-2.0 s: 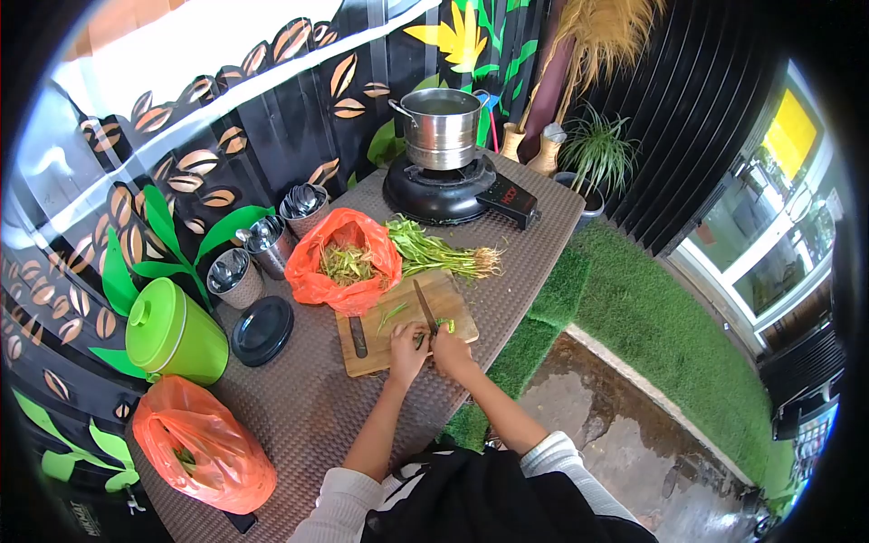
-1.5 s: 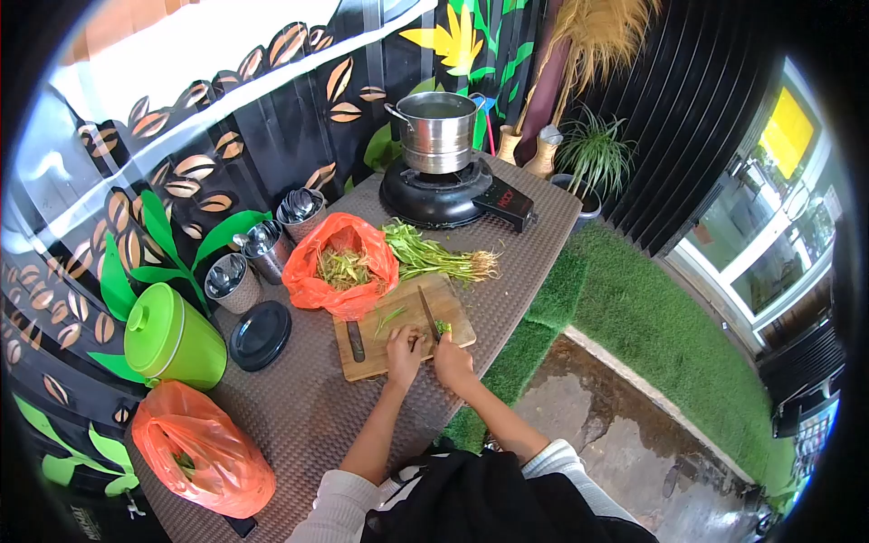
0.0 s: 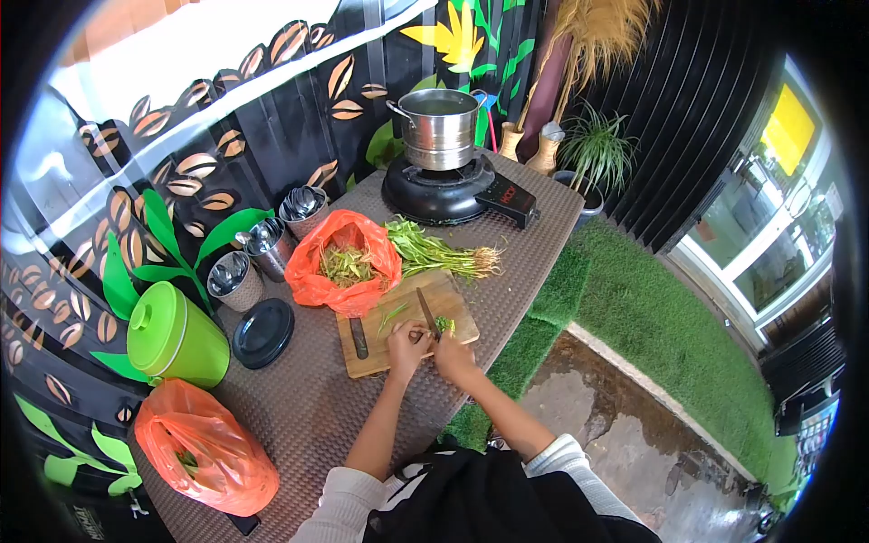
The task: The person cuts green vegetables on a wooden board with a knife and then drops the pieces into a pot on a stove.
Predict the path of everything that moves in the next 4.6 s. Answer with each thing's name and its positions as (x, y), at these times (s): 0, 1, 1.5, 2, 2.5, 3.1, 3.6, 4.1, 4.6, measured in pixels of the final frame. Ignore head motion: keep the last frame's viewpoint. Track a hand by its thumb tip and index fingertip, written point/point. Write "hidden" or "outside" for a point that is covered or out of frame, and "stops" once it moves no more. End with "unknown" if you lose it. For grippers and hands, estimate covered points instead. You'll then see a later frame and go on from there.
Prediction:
few thin green stems: (392, 314) (392, 314) (392, 314) (392, 314) (393, 311) (413, 328) stops
left hand: (427, 331)/(424, 323) (423, 330)/(421, 325) (378, 326)/(377, 318) (369, 316)/(366, 311) (386, 314)/(385, 309) (415, 324)/(413, 321) (413, 329)/(418, 327) (407, 311)/(407, 306) (411, 334)/(409, 330)

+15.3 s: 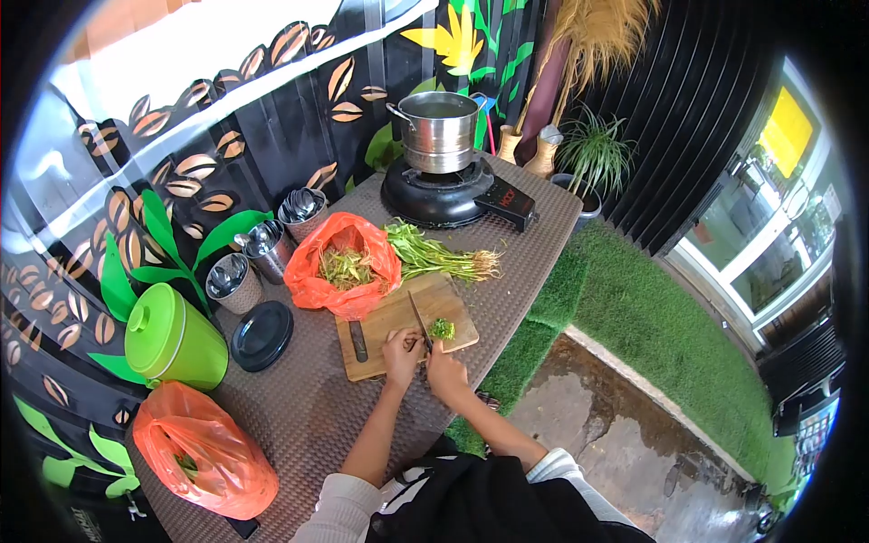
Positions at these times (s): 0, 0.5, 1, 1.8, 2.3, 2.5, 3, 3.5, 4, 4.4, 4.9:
kitchen knife with black handle: (421, 323) (418, 326) (421, 326) (426, 327) (460, 327) (463, 326) (450, 332) (455, 279) (470, 104) (468, 89) (468, 85)
pile of chopped green vegetable pieces: (443, 329) (443, 329) (443, 329) (443, 329) (443, 329) (443, 330) (442, 330) (446, 277) (461, 99) (476, 86) (476, 86)
left hand: (420, 336)/(416, 327) (416, 336)/(414, 328) (415, 335)/(412, 329) (416, 335)/(414, 330) (421, 319)/(423, 310) (436, 326)/(434, 313) (445, 337)/(444, 317) (447, 284)/(444, 268) (457, 109)/(454, 96) (445, 88)/(449, 80) (464, 92)/(464, 90)
right hand: (429, 351)/(440, 349) (429, 351)/(439, 345) (430, 351)/(440, 342) (433, 354)/(445, 347) (466, 348)/(472, 346) (469, 349)/(475, 346) (460, 351)/(464, 350) (467, 304)/(464, 317) (483, 117)/(479, 129) (479, 95)/(478, 104) (479, 93)/(475, 102)

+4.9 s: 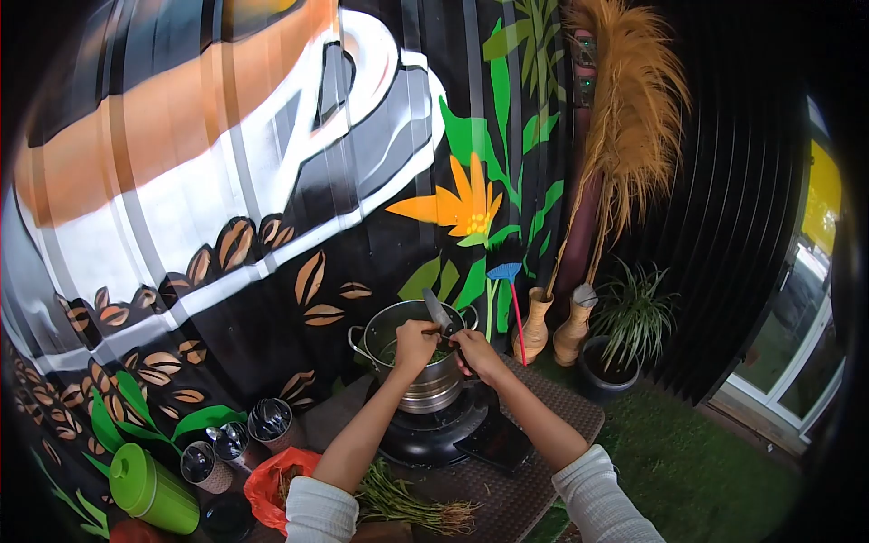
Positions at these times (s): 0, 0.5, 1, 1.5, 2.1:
kitchen knife with black handle: (441, 318) (440, 321) (441, 322) (440, 388) outside
left hand: (435, 329)/(438, 323) (424, 322)/(432, 318) (424, 336)/(426, 326) (403, 396)/(406, 389) outside
right hand: (456, 330)/(450, 342) (458, 335)/(452, 346) (455, 341)/(453, 352) (455, 422)/(452, 433) outside

